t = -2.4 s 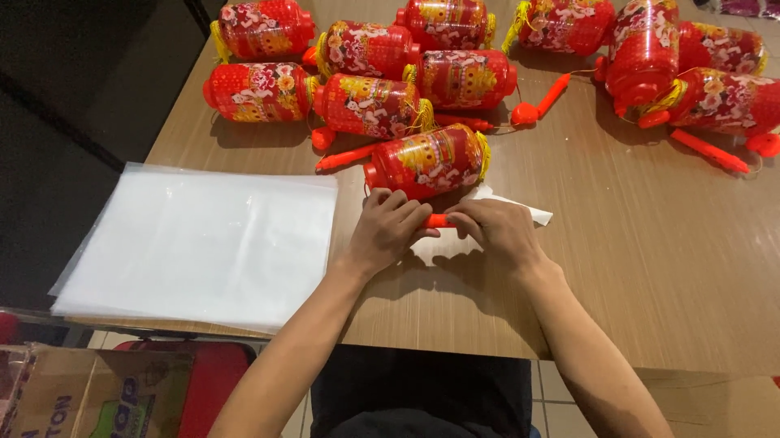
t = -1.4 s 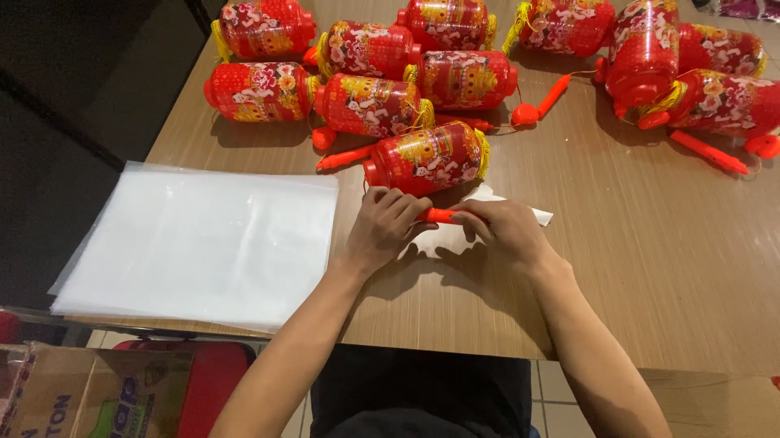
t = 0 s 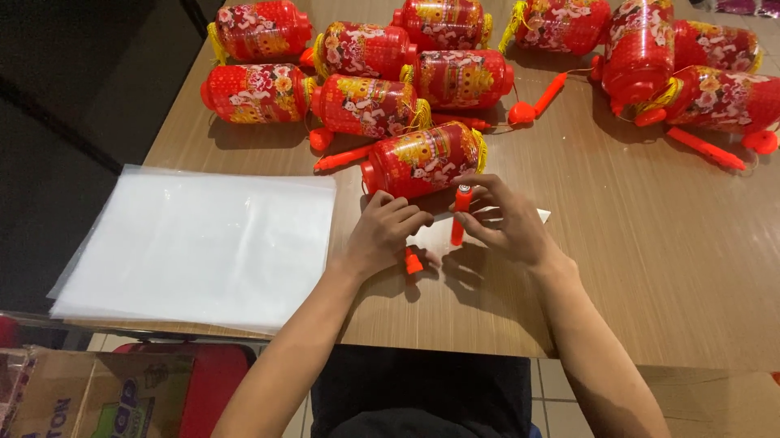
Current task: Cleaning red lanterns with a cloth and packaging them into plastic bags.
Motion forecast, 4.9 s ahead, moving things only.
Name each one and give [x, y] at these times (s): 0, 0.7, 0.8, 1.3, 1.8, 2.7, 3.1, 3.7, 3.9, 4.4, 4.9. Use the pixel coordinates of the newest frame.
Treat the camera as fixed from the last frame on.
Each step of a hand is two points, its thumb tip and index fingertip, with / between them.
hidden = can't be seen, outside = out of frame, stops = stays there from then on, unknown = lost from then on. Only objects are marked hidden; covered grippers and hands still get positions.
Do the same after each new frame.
red lantern handle tube: [461, 215] [465, 203] [465, 204] [441, 211] [392, 206] [406, 203] [436, 218] [439, 221] [443, 220] [455, 225] [476, 218]
pair of blue and white batteries: [464, 189] [493, 187] [492, 187] [484, 205] [441, 220] [507, 193] [571, 234] [574, 258] stops
left hand: [416, 228]/[425, 223] [426, 257]/[445, 217] [431, 307]/[448, 218] [431, 231]/[428, 208] [379, 199]/[372, 192] [394, 196]/[385, 195] [432, 221]/[418, 210] [432, 223]/[419, 212] [436, 224]/[421, 214] [448, 242]/[431, 232] [432, 248]/[433, 233]
right hand: [456, 216]/[459, 180] [464, 204]/[484, 184] [463, 205]/[484, 184] [451, 215]/[454, 196] [424, 229]/[416, 214] [514, 170]/[482, 177] [555, 237]/[561, 208] [557, 262]/[577, 241] [554, 260]/[587, 232] [450, 235]/[453, 217] [474, 227]/[481, 203]

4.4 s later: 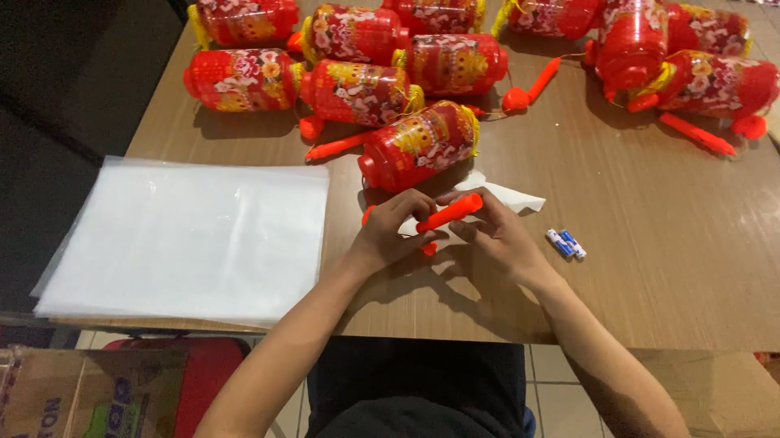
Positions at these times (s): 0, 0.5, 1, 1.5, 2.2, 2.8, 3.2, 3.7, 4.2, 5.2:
red lantern handle tube: [450, 213] [469, 206] [462, 210] [462, 209] [461, 211] [462, 210] [456, 215] [467, 212] [481, 242] [540, 261]
clear plastic bag: [191, 241] [191, 241] [191, 241] [191, 241] [191, 241] [191, 241] [191, 241] [191, 241] [191, 241] [278, 191]
left hand: [443, 230]/[425, 221] [426, 237]/[427, 221] [431, 218]/[435, 197] [427, 211]/[433, 191] [427, 217]/[432, 203] [431, 214]/[434, 196] [430, 216]/[433, 198] [427, 214]/[428, 199] [443, 238]/[452, 185] [284, 170]/[283, 166]
right hand: [445, 224]/[448, 205] [468, 215]/[475, 191] [464, 216]/[465, 206] [454, 218]/[456, 197] [456, 218]/[458, 204] [454, 217]/[462, 198] [468, 210]/[472, 220] [463, 217]/[470, 205] [487, 251]/[488, 232] [399, 182]/[395, 175]

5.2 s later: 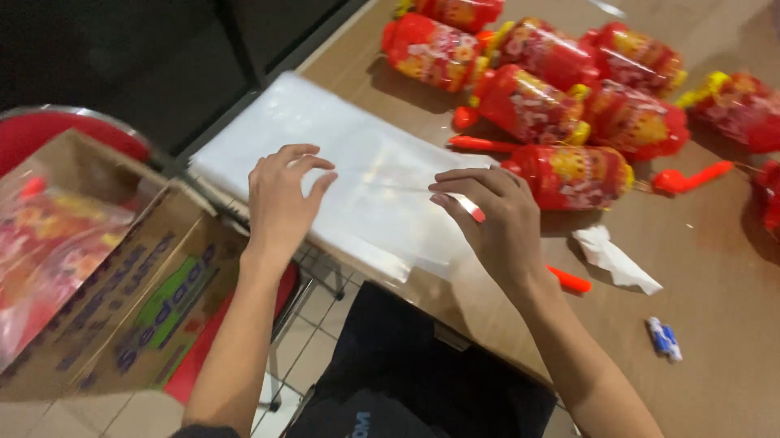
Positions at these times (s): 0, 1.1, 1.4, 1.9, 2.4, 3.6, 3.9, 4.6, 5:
red plastic lantern: [568, 176] [520, 141] [583, 136] [470, 184] [452, 239] [421, 235] [418, 227] [415, 215] [418, 225]
red lantern handle tube: [565, 280] [459, 227] [538, 277] [510, 274] [533, 337] [591, 151] [591, 137] [502, 268] [456, 291]
clear plastic bag: [360, 183] [329, 218] [356, 223] [392, 273] [388, 378] [464, 366] [447, 371] [466, 416] hidden
left hand: [332, 174]/[331, 170] [249, 187]/[234, 176] [294, 177]/[286, 166] [363, 200]/[361, 176] [403, 302]/[386, 133] [437, 292]/[398, 163] [436, 280]/[391, 156] [447, 268]/[367, 141] [442, 269]/[375, 161]
right hand: [439, 195]/[437, 188] [488, 176]/[569, 116] [532, 191]/[596, 150] [475, 230]/[519, 144] [496, 265]/[506, 169] [586, 161]/[589, 123] [613, 143]/[676, 108] [525, 207]/[526, 144] [583, 207]/[560, 137]

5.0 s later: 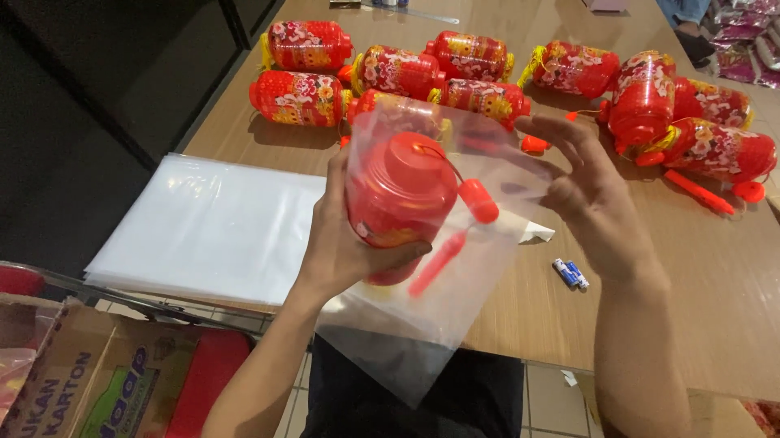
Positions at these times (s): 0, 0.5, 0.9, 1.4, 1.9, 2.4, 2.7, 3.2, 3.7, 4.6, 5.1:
red plastic lantern: [402, 201] [405, 227] [403, 236] [409, 241] [400, 237] [399, 234] [409, 236] [418, 237] [415, 253] [425, 246] [431, 237]
red lantern handle tube: [438, 264] [439, 260] [441, 257] [453, 278] [440, 269] [449, 265] [457, 252] [461, 264] [462, 282] [475, 260] [477, 251]
clear plastic bag: [433, 249] [431, 200] [424, 199] [438, 200] [410, 181] [411, 175] [425, 171] [436, 181] [447, 189] [440, 191] [456, 222]
left hand: [426, 246]/[365, 148] [401, 217]/[339, 128] [385, 181]/[334, 135] [420, 238]/[391, 161] [384, 198]/[365, 166] [395, 198]/[378, 161] [394, 209]/[394, 164] [391, 194]/[388, 186] [417, 217]/[404, 159] [402, 193]/[410, 176] [392, 199]/[406, 188]
right hand: [551, 184]/[533, 125] [479, 192]/[480, 161] [461, 188]/[462, 169] [485, 168]/[486, 148] [467, 215]/[473, 184] [487, 197]/[485, 181] [496, 182]/[491, 178] [486, 197]/[489, 186] [484, 195]/[489, 185] [492, 209]/[501, 182] [529, 214]/[530, 211]

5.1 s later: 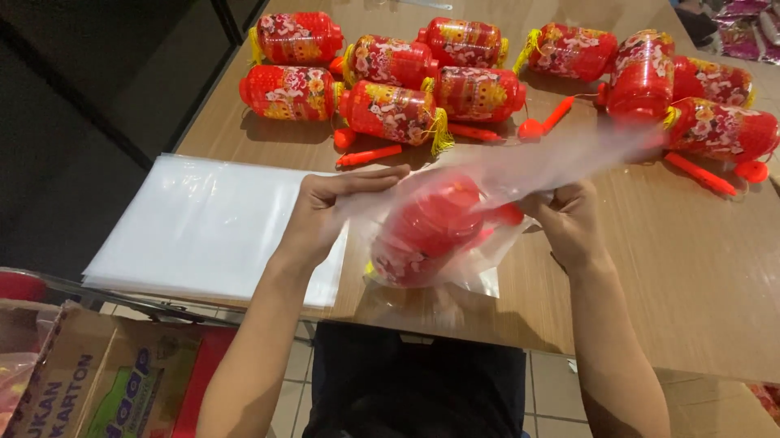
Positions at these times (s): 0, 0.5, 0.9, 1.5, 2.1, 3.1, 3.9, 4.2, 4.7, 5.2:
red plastic lantern: [427, 229] [415, 240] [416, 245] [420, 225] [182, 183] outside outside outside [38, 338] [55, 314]
red lantern handle tube: [473, 241] [447, 275] [447, 278] [483, 235] [272, 170] hidden hidden hidden hidden hidden
clear plastic bag: [451, 213] [430, 234] [440, 236] [429, 212] [192, 186] outside outside outside outside [16, 285]
left hand: [384, 191]/[397, 179] [356, 192]/[361, 197] [406, 220]/[365, 214] [369, 262]/[365, 190] [126, 240]/[140, 217] outside outside outside [27, 276]/outside [48, 277]/[46, 288]
right hand: [526, 202]/[527, 199] [508, 205]/[522, 233] [567, 187]/[523, 183] [487, 201]/[492, 180] [279, 133]/[275, 89] [31, 269]/[54, 234] outside [39, 357]/[4, 307] [55, 341]/[10, 294] [66, 310]/[61, 297]

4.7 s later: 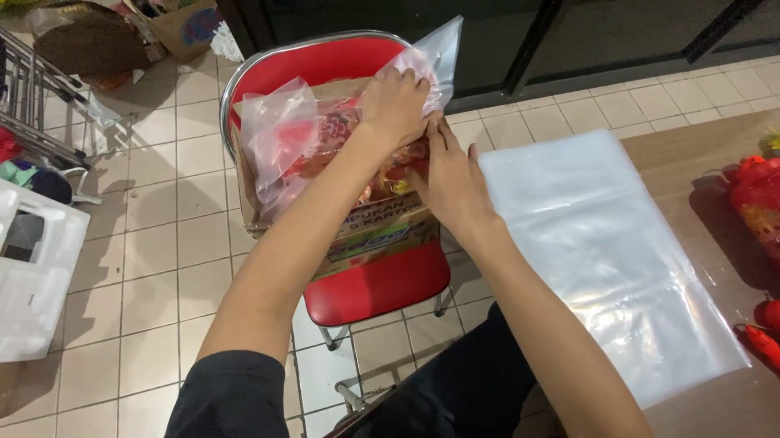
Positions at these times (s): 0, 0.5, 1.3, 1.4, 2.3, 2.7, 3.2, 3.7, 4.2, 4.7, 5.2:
red plastic lantern: [400, 152] [433, 159] hidden hidden hidden hidden hidden hidden hidden hidden hidden
clear plastic bag: [417, 103] [446, 120] hidden hidden hidden hidden hidden hidden hidden hidden hidden
left hand: [440, 108]/[422, 81] [457, 132]/[440, 130] outside outside outside outside outside outside outside outside outside
right hand: [409, 171]/[434, 118] [452, 176]/[452, 158] outside outside outside outside outside outside outside outside outside

